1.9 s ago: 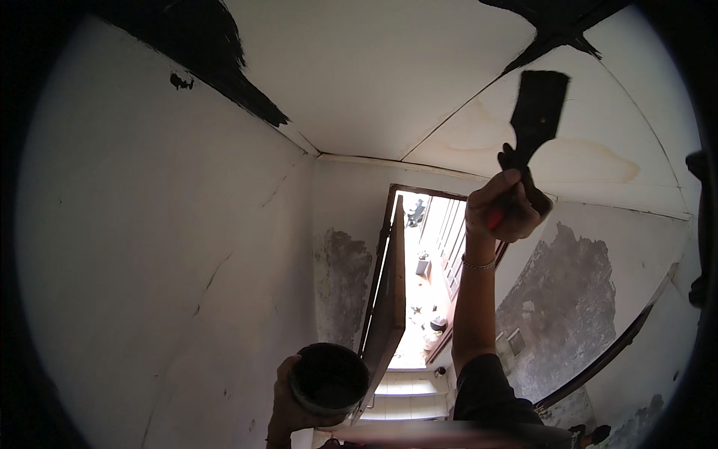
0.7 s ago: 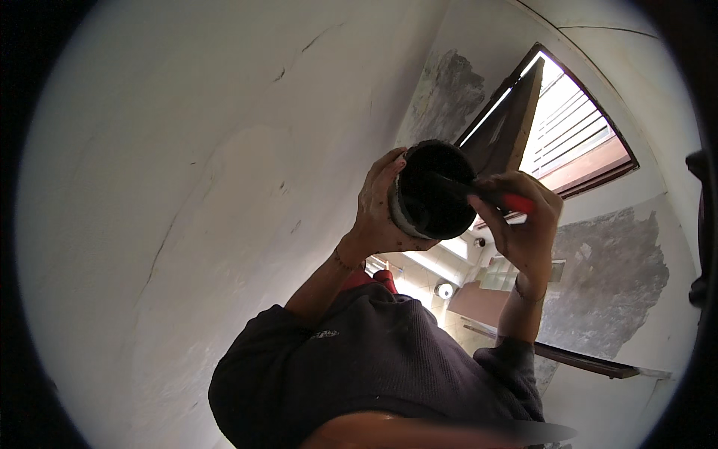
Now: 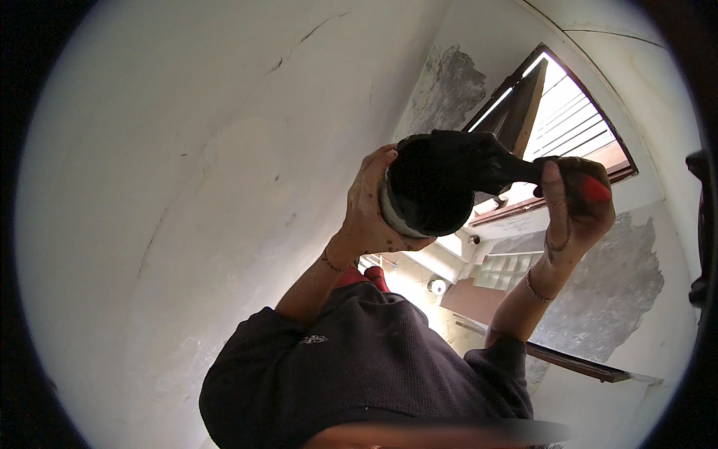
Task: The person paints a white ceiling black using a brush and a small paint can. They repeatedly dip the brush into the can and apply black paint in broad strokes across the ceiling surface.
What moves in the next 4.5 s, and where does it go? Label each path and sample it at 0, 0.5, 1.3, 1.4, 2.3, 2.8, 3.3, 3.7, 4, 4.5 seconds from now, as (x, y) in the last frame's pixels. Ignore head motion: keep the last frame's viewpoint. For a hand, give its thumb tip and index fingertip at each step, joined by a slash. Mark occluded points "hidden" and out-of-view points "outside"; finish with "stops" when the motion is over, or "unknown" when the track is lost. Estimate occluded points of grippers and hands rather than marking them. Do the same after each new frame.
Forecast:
paintbrush with red handle tip: (507, 167) (568, 167) (561, 161) (546, 151) (514, 186) (533, 138) (484, 176) (530, 123) (637, 122) hidden
small can of black paint: (427, 186) (427, 185) (427, 185) (425, 183) (438, 175) (417, 160) (406, 166) (397, 157) (402, 162) (396, 167)
left hand: (431, 235)/(392, 149) (431, 233)/(394, 150) (429, 236)/(391, 153) (428, 231)/(388, 149) (433, 236)/(408, 134) (424, 226)/(374, 117) (409, 226)/(371, 123) (409, 220)/(354, 115) (410, 228)/(362, 117) (400, 232)/(353, 122)
right hand: (546, 164)/(560, 157) (617, 185)/(630, 183) (595, 185)/(588, 176) (582, 186)/(577, 169) (529, 187)/(545, 184) (577, 159)/(565, 152) (517, 171)/(527, 168) (574, 171)/(565, 145) (613, 168)/(640, 163) unknown

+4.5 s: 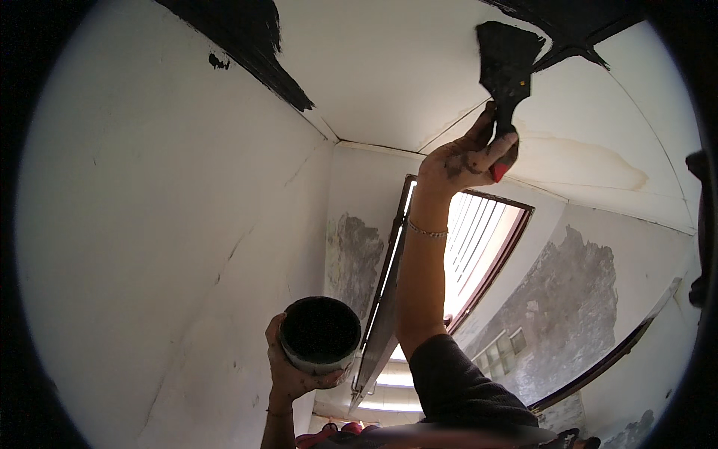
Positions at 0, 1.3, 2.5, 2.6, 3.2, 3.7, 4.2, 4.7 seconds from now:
paintbrush with red handle tip: (506, 99) (481, 118) (454, 140) (444, 138) (448, 142) (460, 132) (543, 100) (471, 113)
left hand: (343, 375)/(284, 313) (340, 381)/(280, 318) (335, 381)/(279, 320) (334, 381)/(277, 321) (331, 385)/(273, 322) (333, 381)/(278, 320) (337, 386)/(284, 320) (336, 379)/(284, 318)
right hand: (505, 147)/(508, 129) (474, 140)/(486, 144) (458, 145)/(462, 152) (451, 136)/(455, 143) (454, 143)/(458, 148) (471, 133)/(473, 140) (500, 134)/(541, 121) (452, 145)/(463, 142)

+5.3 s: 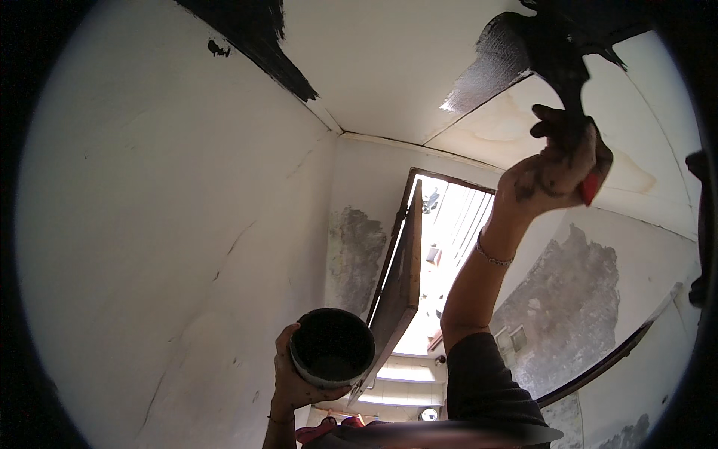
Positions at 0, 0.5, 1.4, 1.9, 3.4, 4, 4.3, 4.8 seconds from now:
paintbrush with red handle tip: (569, 92) (491, 130) (564, 119) (483, 116) (465, 157) (386, 306) (366, 318) (344, 319)
small can of black paint: (332, 348) (331, 349) (334, 350) (336, 350) (324, 348) (354, 334) (348, 336) (323, 342)
left hand: (347, 391)/(296, 325) (355, 389)/(296, 325) (349, 394)/(299, 326) (348, 394)/(302, 326) (346, 389)/(288, 324) (371, 370)/(321, 313) (368, 373)/(313, 315) (348, 383)/(288, 324)
right hand: (574, 142)/(580, 131) (498, 156)/(498, 157) (542, 145)/(567, 138) (464, 138)/(483, 118) (465, 169)/(469, 163) (389, 288)/(391, 288) (405, 280)/(396, 274) (428, 253)/(429, 244)

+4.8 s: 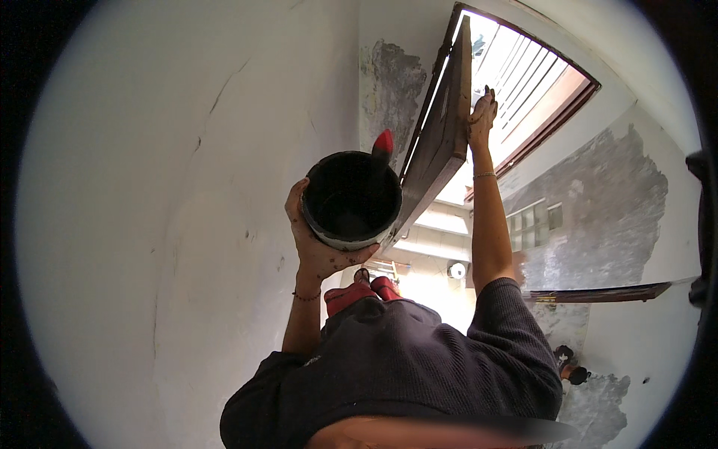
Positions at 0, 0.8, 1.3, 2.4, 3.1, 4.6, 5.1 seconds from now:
paintbrush with red handle tip: (378, 168) (422, 200) (441, 220) (457, 182) (469, 194) (477, 121) (489, 18)
small can of black paint: (351, 200) (391, 225) (413, 233) (440, 202) (436, 208) (383, 197) (355, 234)
brown wooden door: (438, 135) (449, 122) stops
left hand: (381, 252)/(305, 180) (404, 273)/(369, 203) (419, 277)/(402, 211) (453, 249)/(411, 162) (447, 254)/(410, 167) (403, 244)/(345, 165) (378, 277)/(316, 205)
right hand: (481, 95)/(482, 86) (458, 202)/(450, 180) (436, 235)/(442, 219) (468, 188)/(472, 171) (483, 204)/(494, 193) (498, 144)/(484, 128) (503, 31)/(499, 31)

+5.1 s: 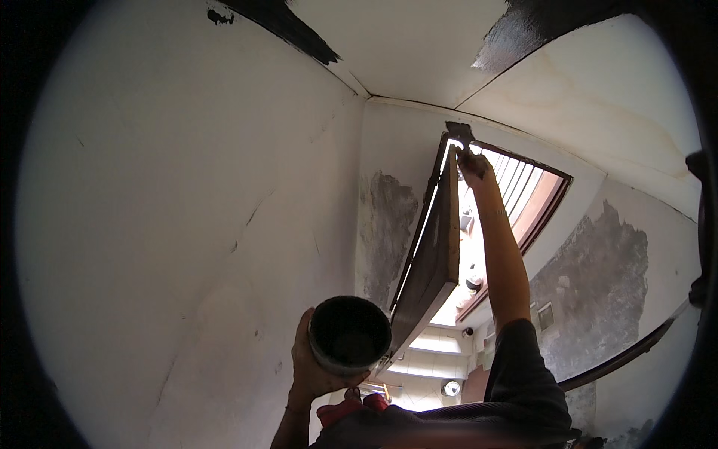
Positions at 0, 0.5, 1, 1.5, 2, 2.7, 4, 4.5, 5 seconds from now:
paintbrush with red handle tip: (464, 143) (479, 95) (468, 111) (480, 83) (504, 79) (480, 91) (462, 123) (474, 94) (472, 92)
small can of black paint: (349, 335) (341, 350) (343, 347) (343, 350) (343, 351) (344, 350) (339, 352) (337, 354) (343, 350)
left hand: (369, 373)/(317, 308) (359, 386)/(303, 328) (365, 385)/(302, 326) (360, 388)/(301, 328) (359, 390)/(305, 326) (359, 395)/(303, 326) (355, 398)/(290, 330) (359, 395)/(293, 331) (363, 391)/(296, 322)
right hand: (477, 152)/(473, 153) (483, 96)/(478, 94) (477, 104)/(476, 104) (499, 81)/(492, 77) (521, 95)/(513, 84) (491, 100)/(484, 94) (471, 123)/(461, 118) (478, 105)/(473, 101) (475, 101)/(470, 96)

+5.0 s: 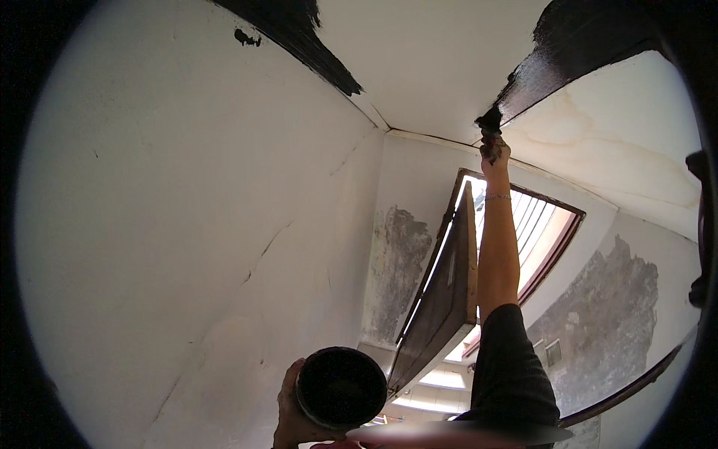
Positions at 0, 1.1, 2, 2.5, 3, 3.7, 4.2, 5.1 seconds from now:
paintbrush with red handle tip: (491, 128) (639, 90) (446, 358) (447, 362) (412, 348) (464, 323) (459, 328) (439, 346)
small can of black paint: (341, 388) (366, 393) (383, 360) (414, 351) (408, 356) (398, 338) (398, 337) (403, 343)
left hand: (357, 428)/(296, 356) (388, 435)/(347, 357) (396, 399)/(349, 332) (423, 383)/(381, 326) (419, 388)/(380, 329) (414, 371)/(364, 313) (413, 370)/(363, 313) (416, 378)/(373, 316)
right hand: (493, 138)/(489, 133) (663, 194)/(664, 134) (469, 372)/(472, 359) (474, 371)/(479, 359) (419, 347)/(417, 337) (500, 317)/(502, 317) (494, 324)/(497, 326) (466, 353)/(469, 340)

